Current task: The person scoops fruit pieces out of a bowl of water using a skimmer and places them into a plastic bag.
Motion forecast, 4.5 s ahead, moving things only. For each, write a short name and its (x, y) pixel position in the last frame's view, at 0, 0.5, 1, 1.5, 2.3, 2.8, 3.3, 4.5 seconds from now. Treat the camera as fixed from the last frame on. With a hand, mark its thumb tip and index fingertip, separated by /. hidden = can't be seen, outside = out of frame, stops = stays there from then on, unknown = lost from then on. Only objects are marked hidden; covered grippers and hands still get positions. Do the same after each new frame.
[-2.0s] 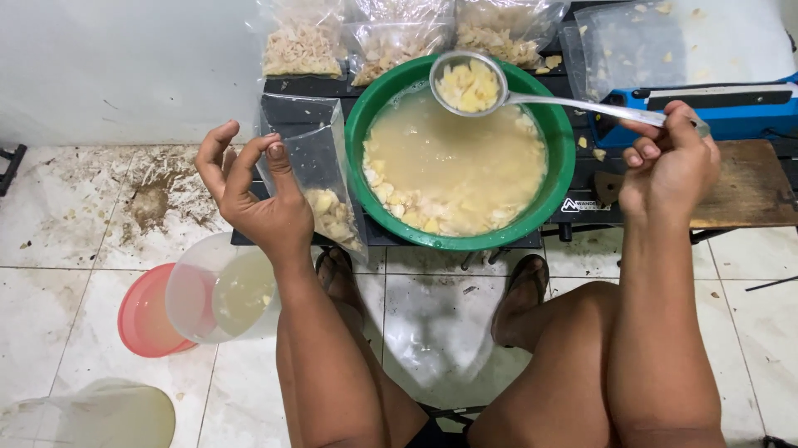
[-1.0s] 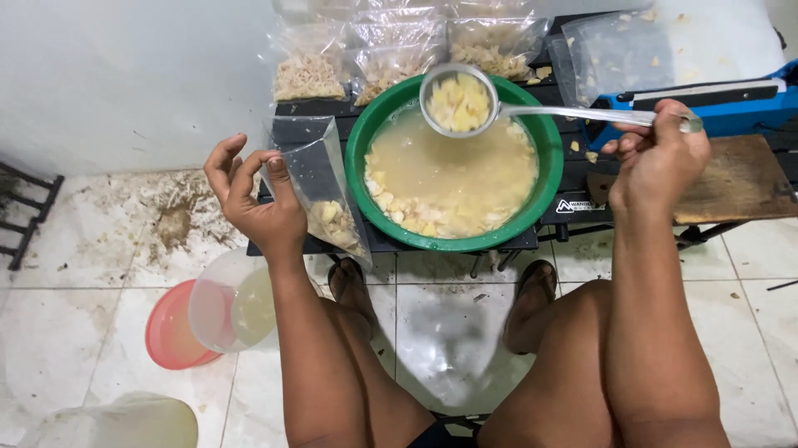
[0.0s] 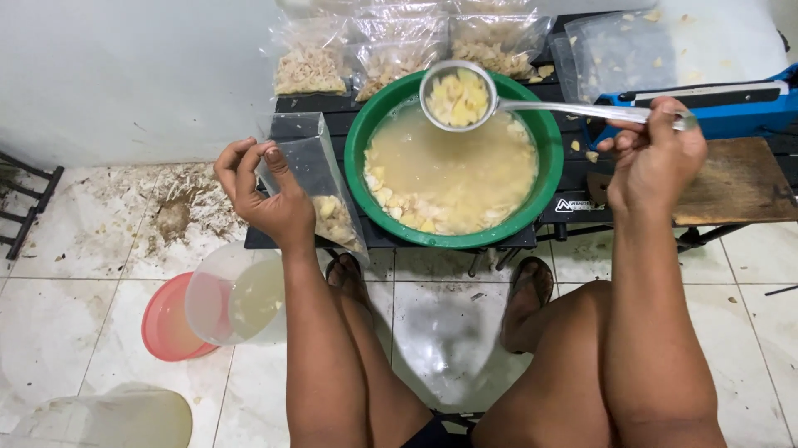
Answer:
metal skimmer: (459, 96) (458, 79) (456, 110) (453, 85) (454, 88) (451, 64) (443, 77) (449, 92)
right hand: (661, 107)/(652, 104) (676, 101)/(654, 105) (654, 102)/(643, 105) (648, 100)/(640, 101) (639, 106)/(633, 104) (641, 106)/(626, 106) (623, 112)/(617, 112) (517, 245)/(501, 207)

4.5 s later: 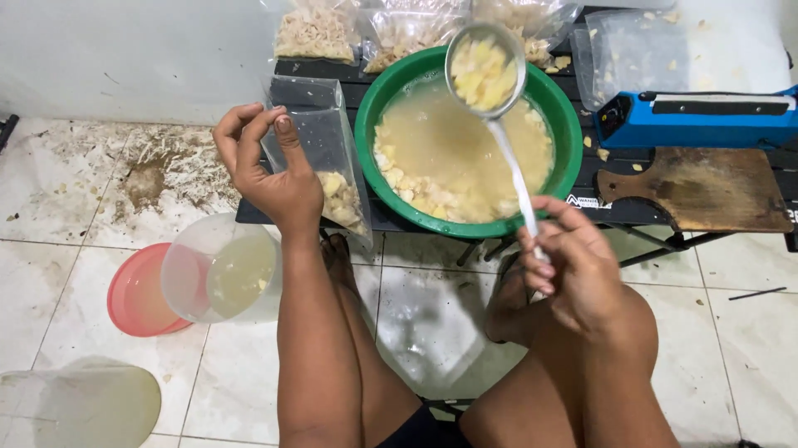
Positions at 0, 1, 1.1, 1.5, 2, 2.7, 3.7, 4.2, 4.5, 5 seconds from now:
metal skimmer: (486, 71) (518, 40) (491, 88) (492, 87) (514, 44) (506, 86) (529, 53) (555, 44) (494, 80) (527, 51)
right hand: (542, 240)/(526, 199) (553, 207)/(551, 187) (543, 217)/(539, 198) (544, 217)/(540, 196) (562, 204)/(551, 193) (560, 212)/(559, 194) (568, 204)/(579, 183) (589, 202)/(596, 177) (552, 205)/(548, 186) (569, 199)/(579, 178)

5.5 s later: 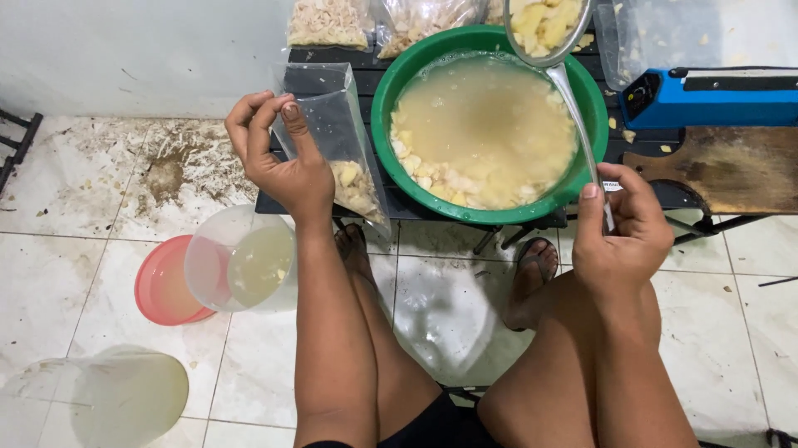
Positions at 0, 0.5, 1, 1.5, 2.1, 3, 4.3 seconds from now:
metal skimmer: (547, 26) (511, 45) (483, 81) (498, 71) (529, 30) (518, 27) (520, 43)
right hand: (591, 186)/(602, 168) (564, 195)/(570, 176) (554, 200)/(558, 186) (556, 205)/(560, 189) (574, 207)/(584, 186) (569, 202)/(577, 183) (567, 201)/(573, 191)

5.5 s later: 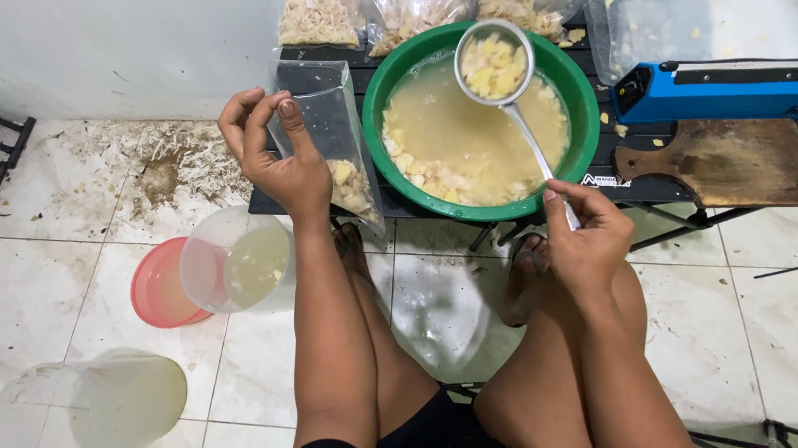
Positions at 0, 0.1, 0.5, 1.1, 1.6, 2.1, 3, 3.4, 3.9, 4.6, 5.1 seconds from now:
metal skimmer: (494, 63) (520, 32) (490, 58) (530, 28) (512, 34) (492, 52) (487, 69) (486, 59) (490, 76) (542, 28) (513, 40)
right hand: (551, 192)/(551, 181) (564, 189)/(569, 178) (550, 196)/(549, 183) (564, 189)/(568, 180) (558, 189)/(558, 178) (551, 191)/(550, 182) (552, 192)/(553, 183) (546, 193)/(547, 184) (551, 196)/(553, 188) (576, 190)/(578, 181) (560, 190)/(561, 181)

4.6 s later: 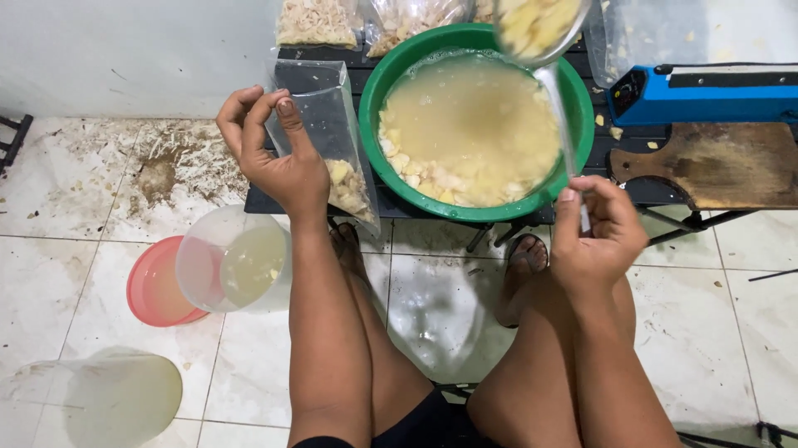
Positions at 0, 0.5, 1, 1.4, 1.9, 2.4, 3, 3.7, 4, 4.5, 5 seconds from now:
metal skimmer: (541, 27) (512, 38) (487, 60) (509, 42) (503, 39) (499, 45) (490, 48) (464, 64) (392, 19) (280, 70) (291, 63)
open clear plastic bag with fruit pieces: (327, 144) (325, 144) (326, 143) (325, 144) (324, 144) (325, 145) (324, 142) (320, 142) (312, 152) (310, 162) (310, 162)
right hand: (573, 189)/(576, 181) (558, 189)/(559, 180) (550, 190)/(548, 185) (562, 188)/(567, 181) (557, 193)/(562, 188) (552, 191)/(556, 185) (554, 191)/(565, 179) (549, 191)/(555, 180) (532, 131)/(540, 116) (457, 138)/(447, 138) (467, 147)/(458, 145)

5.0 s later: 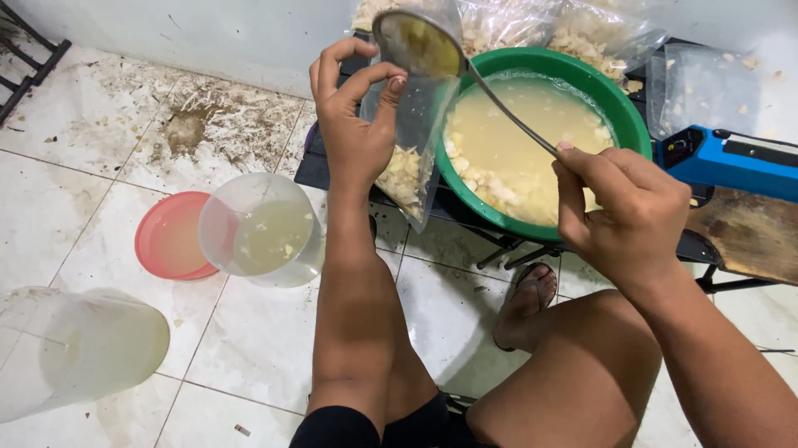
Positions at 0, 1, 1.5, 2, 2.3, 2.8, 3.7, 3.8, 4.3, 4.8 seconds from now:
metal skimmer: (420, 46) (412, 53) (417, 64) (422, 68) (420, 67) (434, 96) (424, 109) (440, 116) (438, 139) (436, 120)
open clear plastic bag with fruit pieces: (413, 142) (405, 146) (405, 149) (405, 148) (402, 149) (401, 147) (396, 137) (397, 136) (424, 143) (405, 145)
left hand: (400, 76)/(406, 78) (401, 86)/(401, 83) (403, 87)/(403, 86) (404, 84)/(406, 87) (405, 86)/(406, 87) (405, 89)/(407, 91) (379, 64)/(385, 54) (376, 59)/(387, 54) (438, 65)/(446, 55) (402, 97)/(398, 51)
right hand: (564, 160)/(560, 156) (557, 167)/(556, 164) (566, 168)/(562, 161) (570, 162)/(570, 158) (575, 157)/(575, 146) (595, 154)/(591, 143) (614, 102)/(602, 91) (648, 103)/(633, 89) (624, 127)/(602, 123) (613, 109)/(601, 97)

